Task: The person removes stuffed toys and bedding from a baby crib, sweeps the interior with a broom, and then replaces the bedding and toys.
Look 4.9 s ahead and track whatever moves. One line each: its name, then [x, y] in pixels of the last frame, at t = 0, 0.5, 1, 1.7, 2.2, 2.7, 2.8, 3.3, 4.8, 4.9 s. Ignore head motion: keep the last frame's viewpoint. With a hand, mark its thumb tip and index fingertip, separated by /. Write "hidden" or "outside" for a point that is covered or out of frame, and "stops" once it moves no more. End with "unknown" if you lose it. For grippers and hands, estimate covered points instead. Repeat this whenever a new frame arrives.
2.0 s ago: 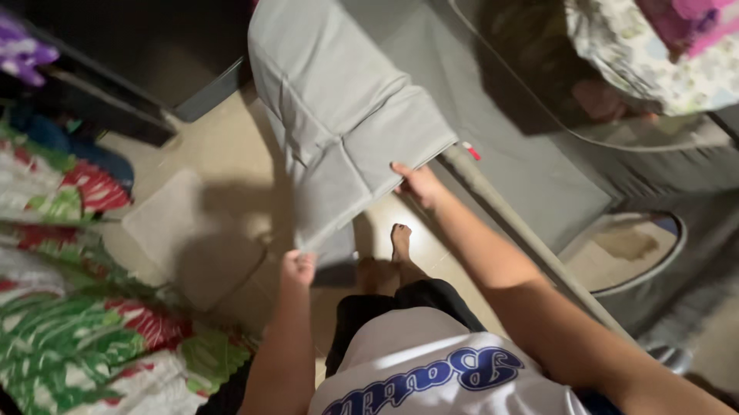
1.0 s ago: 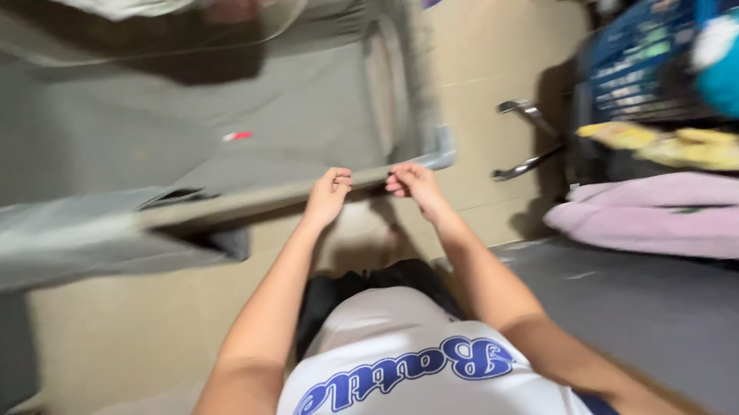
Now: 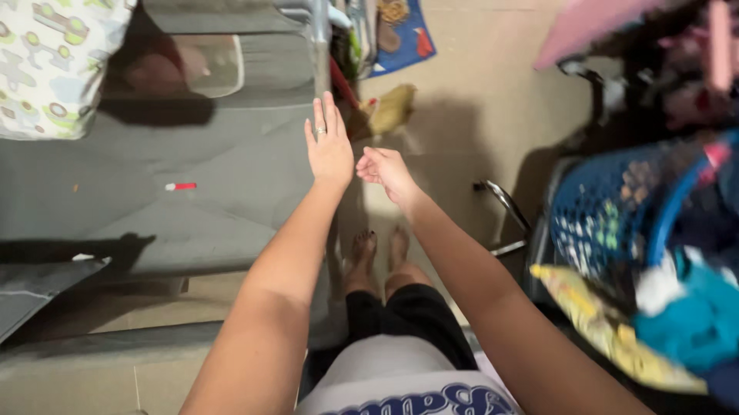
red-handled straw broom: [352, 98] [365, 100] [378, 112] [214, 86] outside outside outside [34, 248] outside outside
left hand: [342, 141]/[332, 106] [330, 136]/[329, 99] [329, 133]/[330, 92] [226, 330]/[210, 311] [34, 369]/[11, 362] outside outside outside outside outside
right hand: [367, 148]/[363, 161] [330, 66]/[321, 69] [364, 109]/[367, 111] [243, 318]/[238, 293] [97, 363]/[70, 331] outside outside outside outside outside

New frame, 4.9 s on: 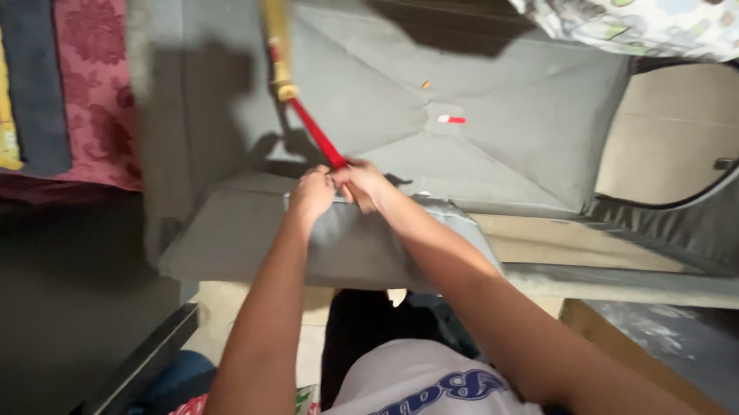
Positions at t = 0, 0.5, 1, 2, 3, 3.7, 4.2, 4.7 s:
red-handled straw broom: [292, 101] [426, 134] [389, 190] [507, 137] [507, 118] [578, 213] [467, 191] [464, 163]
left hand: [329, 177]/[327, 173] [336, 193]/[332, 192] [352, 193]/[346, 186] [380, 186]/[375, 180] [399, 177]/[394, 166] [431, 210]/[422, 196] [480, 209]/[469, 192] [525, 186]/[500, 167]
right hand: [341, 178]/[338, 170] [440, 219]/[440, 201] [467, 220]/[477, 227] [521, 209]/[519, 207] [514, 221]/[512, 212] [595, 267]/[587, 259] [510, 228]/[505, 226] [511, 223]/[496, 213]

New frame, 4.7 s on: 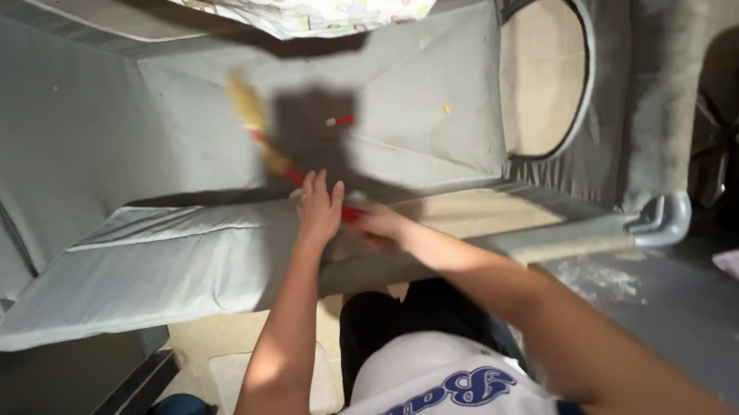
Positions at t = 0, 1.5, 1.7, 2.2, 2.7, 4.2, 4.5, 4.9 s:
red-handled straw broom: [289, 174] [479, 235] [532, 215] [683, 262] outside outside outside outside
left hand: [338, 184]/[320, 170] [413, 232]/[396, 218] [434, 262]/[415, 247] [555, 184]/[555, 186] outside [595, 48]/[587, 49] [546, 63]/[537, 65] [541, 85]/[538, 85]
right hand: [353, 220]/[345, 213] [543, 225]/[520, 210] [563, 215]/[546, 200] outside outside outside outside [473, 31]/[471, 32]

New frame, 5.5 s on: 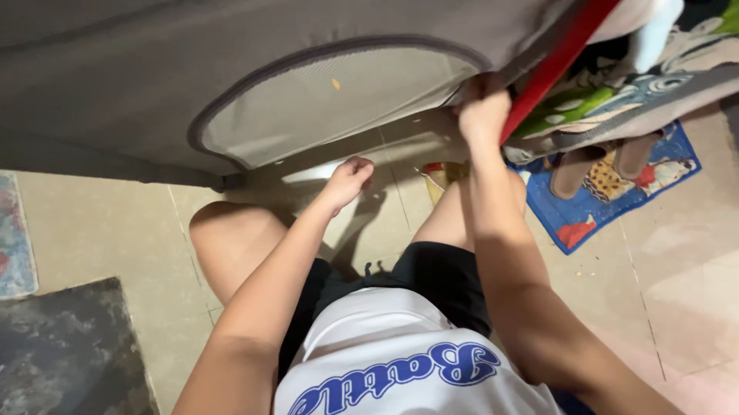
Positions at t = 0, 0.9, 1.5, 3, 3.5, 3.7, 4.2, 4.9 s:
red-handled straw broom: [514, 115] [514, 115] [514, 115] [514, 115] [508, 118] [527, 148] hidden hidden
oval zippered mesh crib door flap: [337, 104] [338, 99] [323, 100] [352, 154] [352, 144] stops
left hand: [369, 167]/[373, 167] [368, 166]/[372, 163] [349, 163]/[353, 160] [304, 175]/[307, 171] [374, 211]/[380, 211] [404, 188]/[411, 198] unknown
right hand: [476, 82]/[471, 81] [466, 70]/[465, 71] [461, 51]/[454, 60] [370, 140]/[372, 133] [530, 90]/[523, 88] [548, 132]/[538, 129] unknown

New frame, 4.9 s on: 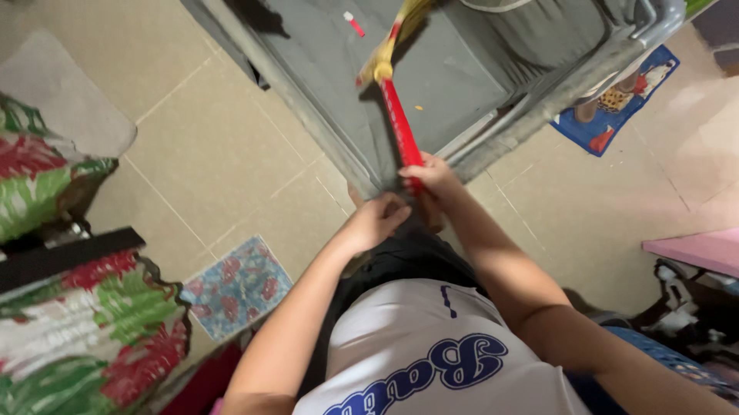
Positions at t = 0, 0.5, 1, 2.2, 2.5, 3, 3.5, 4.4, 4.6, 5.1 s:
red-handled straw broom: [388, 84] [371, 127] [340, 80] [413, 96] [393, 28] [429, 102] [391, 80] [437, 68] [389, 35] [420, 16]
left hand: [405, 209]/[400, 209] [348, 147]/[343, 138] [337, 138]/[338, 133] [339, 50]/[341, 52] [346, 53]/[348, 56] [348, 51]/[348, 55] [356, 56]/[358, 58] [345, 48]/[349, 50] [346, 40]/[350, 43] [332, 30]/[334, 37]
right hand: [403, 172]/[405, 163] [400, 181]/[400, 181] [363, 159]/[360, 155] [363, 148]/[371, 147] [342, 111]/[362, 110] [372, 155]/[394, 157] [353, 147]/[364, 147] [339, 102]/[341, 102] [330, 80]/[327, 82] [317, 63]/[317, 67]

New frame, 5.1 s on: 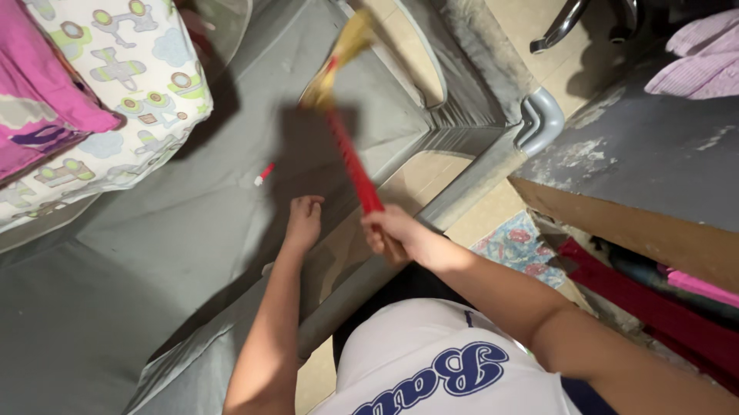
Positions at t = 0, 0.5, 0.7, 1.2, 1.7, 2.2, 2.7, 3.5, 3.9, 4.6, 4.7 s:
red-handled straw broom: [334, 118] [394, 102] [311, 167] [389, 68] [375, 102] [408, 141] outside [528, 88] outside outside outside
left hand: [317, 205]/[319, 201] [325, 203]/[323, 200] [331, 202]/[328, 198] [358, 218]/[353, 215] [391, 209]/[381, 205] [444, 205]/[429, 197] [510, 145]/[494, 134] [573, 37]/[564, 42] [562, 26]/[552, 29] outside/[489, 3] [489, 3]/[481, 9]
right hand: [366, 219]/[369, 219] [412, 190]/[411, 175] [388, 227]/[373, 204] [399, 153]/[396, 134] [400, 143]/[405, 141] [520, 191]/[491, 173] [607, 104]/[600, 81] [580, 61]/[580, 60] outside outside outside

